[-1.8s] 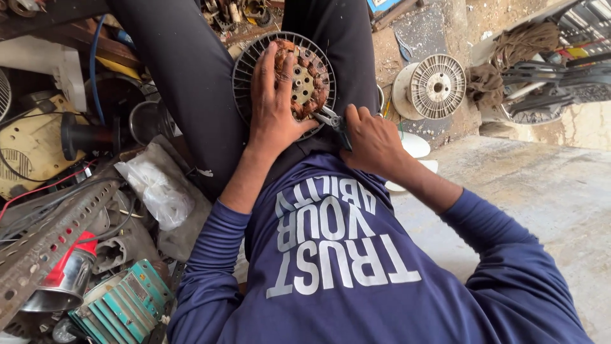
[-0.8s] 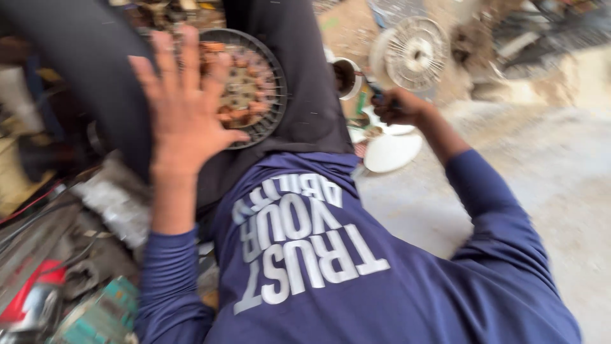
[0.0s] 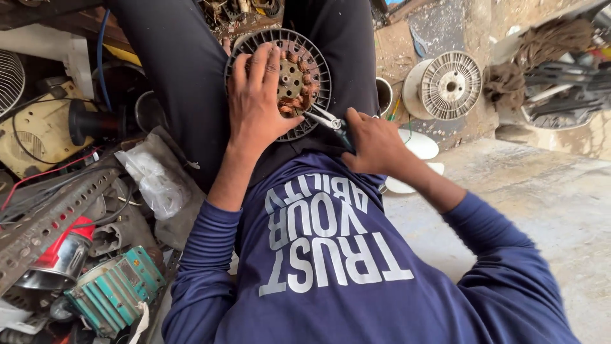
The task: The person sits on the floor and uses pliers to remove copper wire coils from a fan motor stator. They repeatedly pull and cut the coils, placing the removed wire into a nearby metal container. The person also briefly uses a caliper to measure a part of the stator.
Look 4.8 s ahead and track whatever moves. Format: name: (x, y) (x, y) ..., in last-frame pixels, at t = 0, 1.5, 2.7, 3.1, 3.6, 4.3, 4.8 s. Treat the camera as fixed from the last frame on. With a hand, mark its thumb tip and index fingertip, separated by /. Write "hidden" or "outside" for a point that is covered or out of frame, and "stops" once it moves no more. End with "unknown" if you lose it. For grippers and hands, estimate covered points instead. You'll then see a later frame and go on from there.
blue-handled needle-nose pliers: (338, 125) (334, 113) (304, 136) (321, 124) (322, 124) (322, 118) (317, 115)
fan motor stator with copper coils: (284, 80) (285, 79) (271, 95) (277, 79) (282, 77) stops
black ribbed plastic spool: (278, 85) (278, 86) (267, 98) (266, 85) (275, 85) (280, 76) (281, 76)
left hand: (302, 116)/(275, 48) (304, 111)/(274, 49) (284, 136)/(270, 77) (300, 121)/(278, 66) (305, 103)/(297, 84) (299, 107)/(291, 93) (297, 109)/(287, 93)
right hand: (348, 156)/(358, 128) (351, 138)/(337, 129) (329, 162)/(308, 156) (331, 155)/(324, 132) (332, 153)/(317, 138) (339, 148)/(320, 132) (346, 146)/(323, 136)

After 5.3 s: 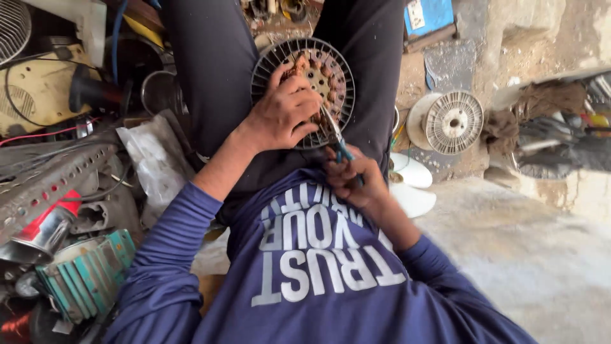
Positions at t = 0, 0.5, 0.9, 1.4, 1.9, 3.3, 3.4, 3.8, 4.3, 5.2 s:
blue-handled needle-nose pliers: (340, 141) (335, 141) (331, 132) (344, 123) (422, 106) (344, 134) (341, 131) (341, 130) (367, 126) (408, 140)
black ribbed plastic spool: (303, 94) (296, 91) (294, 88) (298, 94) (289, 95) (300, 90) (300, 90) (298, 90) stops
clump of copper wire: hidden (336, 110) (330, 108) (326, 108) (417, 89) hidden hidden hidden hidden hidden
clump of copper wire: hidden hidden hidden hidden hidden (320, 111) (320, 111) (326, 99) (355, 93) hidden
left hand: (316, 125)/(311, 107) (316, 126)/(309, 107) (313, 126)/(306, 105) (313, 131)/(302, 114) (315, 128)/(302, 117) (319, 117)/(317, 107) (319, 115)/(317, 107) (317, 115)/(314, 77) (318, 113)/(311, 92) (348, 103)/(341, 112)
right hand: (344, 170)/(331, 150) (338, 171)/(332, 142) (332, 170)/(327, 144) (363, 172)/(342, 145) (429, 143)/(416, 124) (353, 165)/(358, 132) (347, 161)/(354, 129) (352, 160)/(341, 143) (382, 161)/(365, 140) (411, 148)/(408, 146)

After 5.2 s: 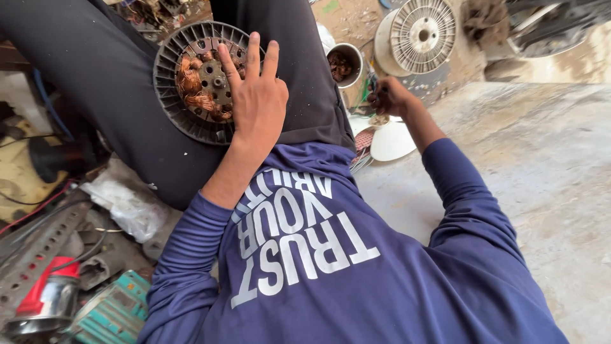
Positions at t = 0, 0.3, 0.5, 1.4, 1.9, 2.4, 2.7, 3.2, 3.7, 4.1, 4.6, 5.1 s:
blue-handled needle-nose pliers: (372, 84) (378, 74) (377, 79) (320, 89) (300, 139) (272, 126) (273, 121) (273, 126) (254, 133) (322, 55) (374, 72) (359, 82)
fan motor stator with copper coils: (216, 82) (225, 81) (227, 80) (230, 94) (223, 86) (222, 90) (221, 90) (219, 90) (215, 93) (216, 92) (228, 86) (228, 83)
black ribbed plastic spool: (212, 83) (212, 83) (212, 83) (224, 96) (221, 82) (215, 82) (213, 83) (213, 86) (210, 91) (210, 92) (221, 82) (218, 80)
clump of copper wire: hidden hidden hidden hidden (235, 120) (235, 120) (237, 115) (238, 116) (217, 133) (282, 49) (372, 61) hidden
left hand: (273, 87)/(269, 100) (278, 77)/(272, 83) (316, 68)/(311, 65) (244, 138)/(218, 65) (245, 133)/(201, 74) (256, 127)/(198, 82) (255, 126)/(202, 83) (251, 129)/(203, 86) (246, 132)/(204, 91) (250, 133)/(204, 85) (252, 140)/(220, 59) (252, 130)/(228, 49)
right hand: (378, 91)/(374, 90) (380, 89)/(376, 85) (379, 87)/(378, 86) (339, 120)/(323, 83) (325, 164)/(315, 135) (292, 157)/(288, 129) (297, 150)/(286, 134) (304, 153)/(280, 141) (301, 156)/(275, 148) (350, 93)/(331, 75) (382, 78)/(376, 81) (356, 92)/(360, 93)

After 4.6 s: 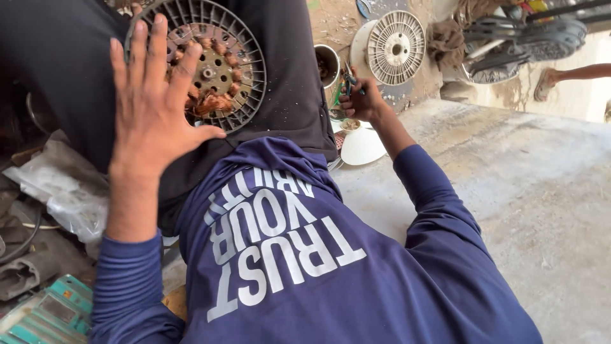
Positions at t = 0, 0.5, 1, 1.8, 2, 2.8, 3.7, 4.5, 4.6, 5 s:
blue-handled needle-nose pliers: (348, 81) (332, 89) (319, 94) (281, 111) (269, 106) (260, 106) (354, 96) (272, 132) (274, 131) (268, 139)
black ribbed plastic spool: (197, 67) (193, 64) (188, 70) (196, 74) (195, 73) (195, 71) (200, 77) stops
left hand: (225, 134)/(200, 41) (226, 124)/(209, 31) (237, 119)/(187, 30) (231, 114)/(190, 44) (231, 112)/(193, 46) (225, 117)/(201, 55) (227, 130)/(197, 41) (226, 134)/(198, 52) (225, 132)/(198, 55) (224, 119)/(208, 71)
right hand: (356, 88)/(349, 90) (328, 98)/(331, 99) (339, 81)/(341, 78) (299, 138)/(293, 100) (288, 134)/(283, 99) (303, 138)/(273, 132) (358, 95)/(351, 98) (291, 162)/(285, 127) (292, 162)/(286, 126) (284, 168)/(273, 141)

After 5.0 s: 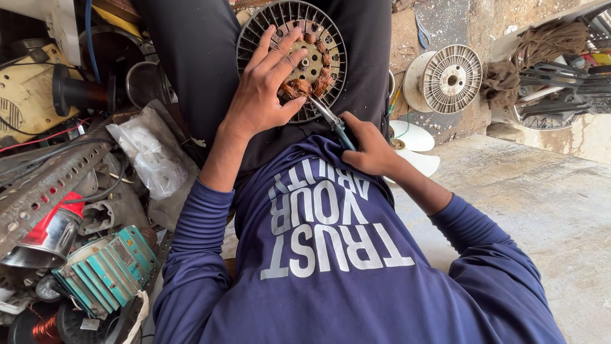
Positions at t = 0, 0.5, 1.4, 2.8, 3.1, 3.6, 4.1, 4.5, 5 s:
blue-handled needle-nose pliers: (338, 125) (338, 107) (331, 102) (379, 67) (345, 86) (352, 68) stops
fan motor stator with copper coils: (303, 62) (302, 60) (302, 58) (295, 66) (295, 66) (308, 50) (300, 55) (300, 55) hidden
clump of copper wire: (323, 85) (323, 85) (332, 73) hidden hidden hidden hidden hidden hidden
left hand: (304, 100)/(306, 54) (312, 97)/(302, 58) (311, 94)/(302, 77) (261, 161)/(261, 135) (253, 147)/(249, 132) (339, 63)/(343, 49) (273, 31)/(281, 30) (280, 31)/(274, 37) (349, 30)/(348, 29)
right hand: (348, 153)/(342, 128) (350, 140)/(350, 116) (368, 125)/(347, 119) (373, 93)/(380, 62) (343, 110)/(355, 81) (350, 79)/(350, 64) (412, 73)/(413, 75) (401, 89)/(403, 85) (425, 57)/(427, 50)

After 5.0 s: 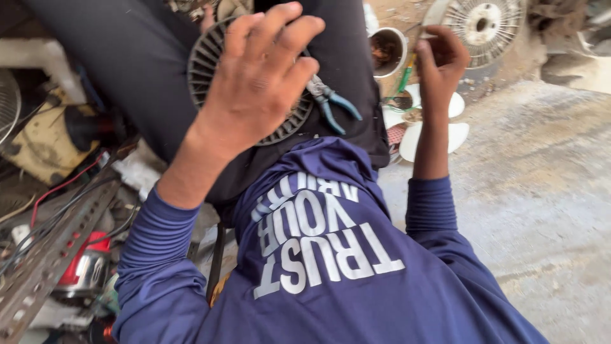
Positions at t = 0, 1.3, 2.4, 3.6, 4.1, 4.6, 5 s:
blue-handled needle-nose pliers: (323, 96) (320, 105) (306, 139) (310, 142) (294, 154) (331, 101) (414, 90)
fan motor stator with copper coils: hidden (260, 97) (243, 95) (244, 96) (245, 98) (246, 104) (256, 91)
black ribbed plastic spool: (250, 80) (257, 86) (250, 84) (250, 82) (249, 92) (249, 99) (257, 91)
clump of copper wire: hidden hidden (261, 118) (281, 114) (276, 121) (306, 71) hidden
left hand: (295, 69)/(295, 65) (277, 148)/(267, 72) (272, 120)/(242, 82) (263, 125)/(239, 96) (264, 129)/(238, 102) (274, 143)/(241, 107) (278, 121)/(273, 124)
right hand: (417, 45)/(419, 35) (324, 136)/(337, 122) (328, 171)/(321, 152) (337, 179)/(317, 147) (331, 180)/(294, 163) (373, 142)/(331, 116) (421, 95)/(418, 92)

